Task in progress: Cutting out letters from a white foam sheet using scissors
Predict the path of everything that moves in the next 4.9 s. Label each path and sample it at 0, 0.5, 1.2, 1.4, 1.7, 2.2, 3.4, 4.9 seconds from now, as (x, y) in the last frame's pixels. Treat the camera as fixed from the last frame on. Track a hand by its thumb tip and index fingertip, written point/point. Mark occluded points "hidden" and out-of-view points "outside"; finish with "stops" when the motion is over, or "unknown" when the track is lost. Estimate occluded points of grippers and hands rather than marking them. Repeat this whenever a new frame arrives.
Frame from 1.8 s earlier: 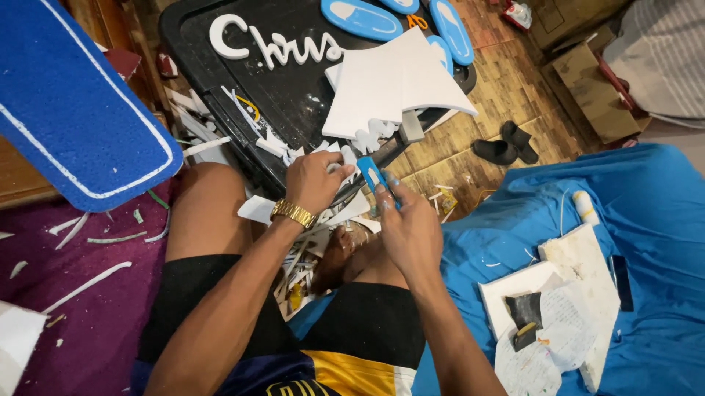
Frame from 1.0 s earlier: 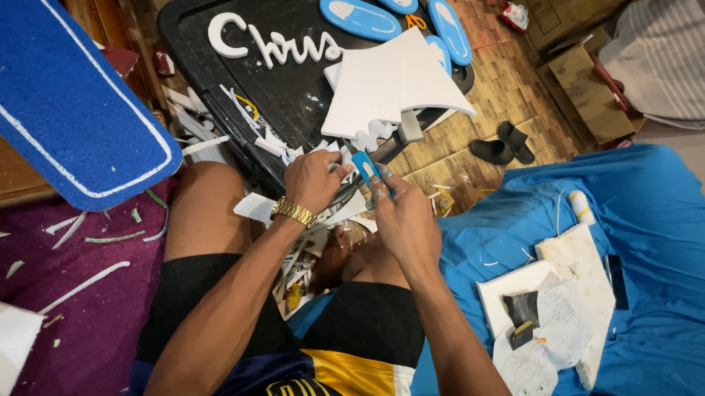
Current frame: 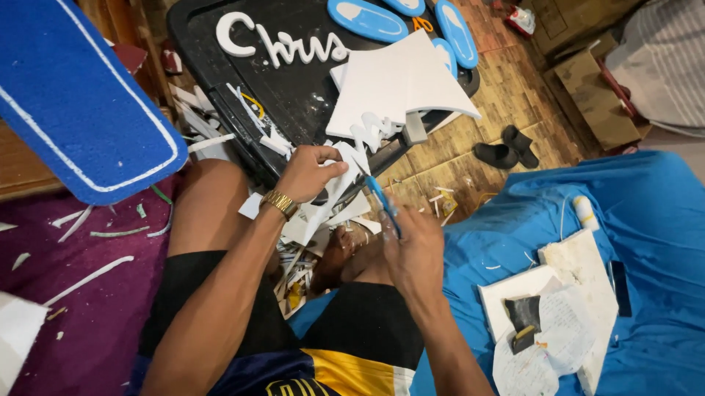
blue craft knife: (381, 200) (370, 191) (363, 186) (361, 183) (359, 179) (359, 179) (354, 176) (397, 188)
partly cut white foam lettering: (348, 164) (350, 163) (348, 162) (347, 162) (346, 162) (347, 161) (346, 159) (333, 156)
left hand: (344, 169)/(341, 163) (341, 167)/(338, 160) (336, 165)/(335, 161) (337, 167)/(337, 162) (332, 166)/(334, 162) (335, 167)/(336, 164) (336, 173)/(338, 167) (329, 148)/(335, 150)
right hand: (380, 216)/(383, 205) (376, 214)/(377, 192) (373, 215)/(368, 180) (372, 211)/(369, 181) (372, 211)/(367, 179) (372, 212)/(369, 181) (370, 206)/(365, 175) (384, 199)/(386, 223)

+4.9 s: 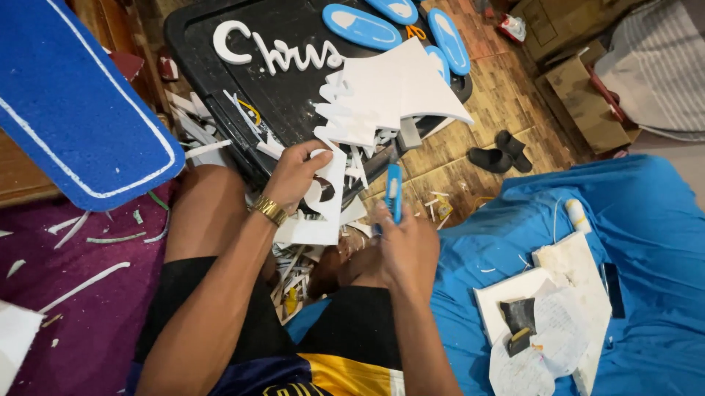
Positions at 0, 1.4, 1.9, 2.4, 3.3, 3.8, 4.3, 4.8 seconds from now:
blue craft knife: (393, 191) (363, 178) (358, 174) (354, 172) (358, 179) (355, 182) (356, 184) (358, 188)
partly cut white foam lettering: (331, 160) (325, 154) (326, 154) (325, 154) (326, 153) (323, 151) stops
left hand: (327, 152)/(332, 154) (332, 167)/(324, 154) (329, 168)/(323, 154) (329, 167)/(323, 153) (332, 166)/(325, 154) (331, 163)/(324, 152) (328, 163)/(322, 153) (327, 159)/(319, 151)
right hand: (381, 202)/(383, 226) (371, 202)/(370, 175) (376, 207)/(365, 172) (367, 205)/(360, 173) (363, 191)/(365, 183) (364, 190)/(361, 189) (371, 182)/(368, 182) (373, 188)/(368, 189)

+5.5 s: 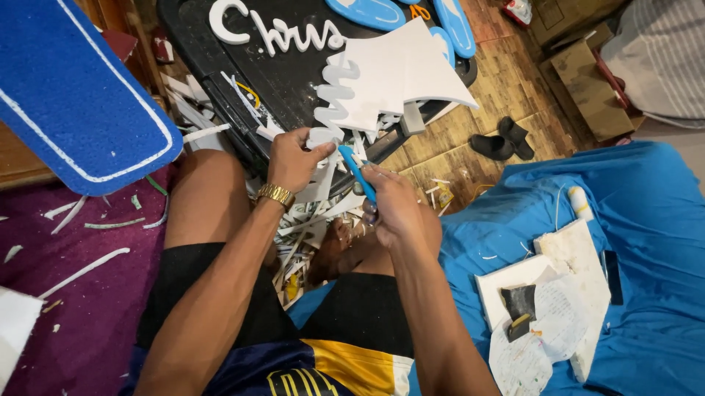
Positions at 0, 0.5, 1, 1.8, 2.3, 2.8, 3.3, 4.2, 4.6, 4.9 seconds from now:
partly cut white foam lettering: (324, 136) (325, 139) (330, 138) (334, 142) (341, 140) (343, 142) (344, 143) (346, 146) stops
left hand: (330, 149)/(323, 141) (332, 152)/(326, 141) (330, 149)/(321, 138) (329, 153)/(324, 142) (330, 148)/(325, 137) (330, 149)/(329, 140) (330, 148)/(328, 139) (335, 155)/(333, 147) stops
right hand: (369, 167)/(366, 168) (369, 168)/(362, 169) (368, 170)/(365, 170) (366, 169)/(368, 168) (374, 166)/(371, 167) (374, 169)/(374, 170) (380, 169)/(383, 169) (369, 177)/(371, 174) (367, 182)/(368, 176) (365, 187)/(364, 173)

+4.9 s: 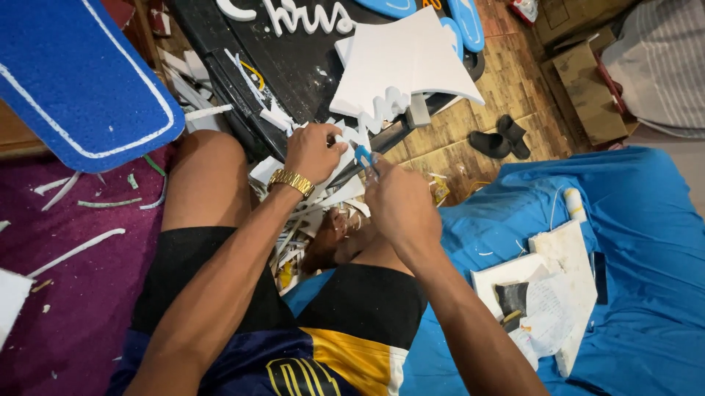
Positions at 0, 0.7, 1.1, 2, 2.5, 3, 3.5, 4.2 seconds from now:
blue craft knife: (365, 160) (363, 163) (364, 167) (379, 185) (427, 159) (409, 151) (402, 146) (390, 145)
partly cut white foam lettering: (350, 139) (351, 142) (352, 144) (352, 150) (359, 144) (362, 148) (361, 150) (343, 136)
left hand: (341, 147)/(339, 138) (342, 151)/(340, 143) (341, 152)/(339, 144) (342, 153)/(338, 140) (352, 149)/(346, 138) (352, 156)/(350, 146) (351, 156)/(349, 150) (337, 142)/(330, 124)
right hand: (374, 179)/(371, 164) (378, 193)/(372, 166) (382, 193)/(374, 173) (406, 212)/(388, 189) (395, 171)/(404, 175) (380, 160)/(393, 163) (384, 161)/(390, 152) (358, 159)/(368, 157)

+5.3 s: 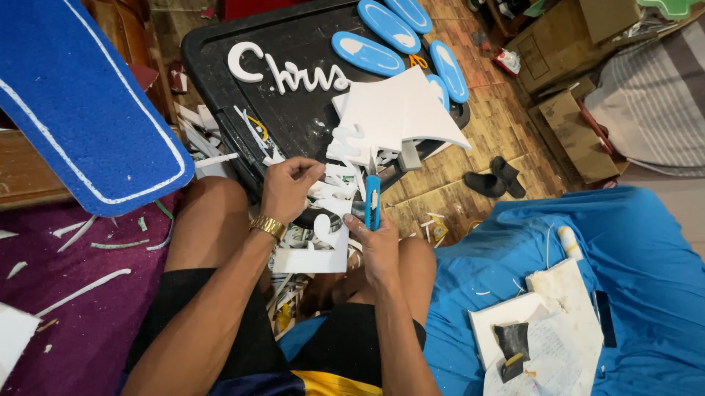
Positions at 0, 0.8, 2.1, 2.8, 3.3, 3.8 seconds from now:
blue craft knife: (372, 201) (368, 203) (320, 199) (325, 191) (328, 185) (375, 174)
partly cut white foam lettering: (336, 196) (334, 204) (312, 160) (314, 161) (317, 163) (322, 170)
left hand: (321, 168)/(321, 169) (339, 193)/(340, 182) (297, 165)/(292, 158) (305, 164)/(298, 158) (310, 164)/(305, 157) (312, 163)/(303, 158)
right hand: (345, 220)/(356, 210) (348, 215)/(352, 211) (315, 213)/(324, 213) (326, 198)/(327, 203) (327, 198)/(317, 209) (366, 194)/(372, 190)

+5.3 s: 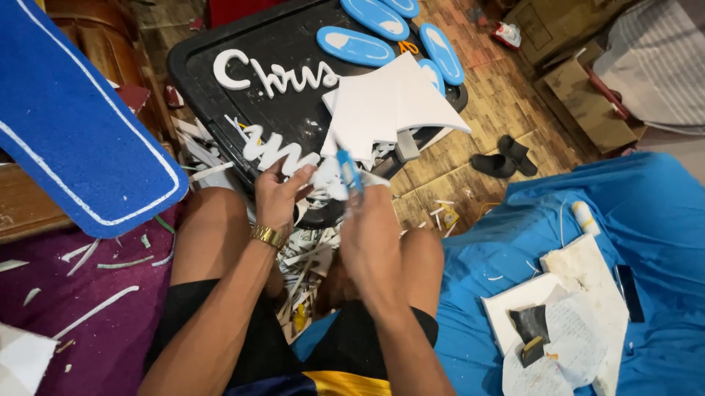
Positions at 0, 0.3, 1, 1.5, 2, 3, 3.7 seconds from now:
blue craft knife: (349, 174) (379, 166) (382, 183) (385, 203) (384, 202) (382, 207) (392, 192)
partly cut white foam lettering: (316, 171) (338, 192) (335, 191) (339, 205) (337, 201) (342, 200) (355, 184)
left hand: (310, 166)/(299, 155) (336, 191)/(328, 180) (329, 186)/(315, 171) (327, 184)/(321, 178) (313, 170)/(312, 185) (334, 196)/(329, 188) (347, 202)/(343, 193)
right hand: (353, 194)/(357, 198) (365, 187)/(376, 184) (366, 193)/(370, 195) (353, 213)/(366, 220) (348, 213)/(362, 220) (347, 214)/(361, 215) (354, 195)/(373, 198)

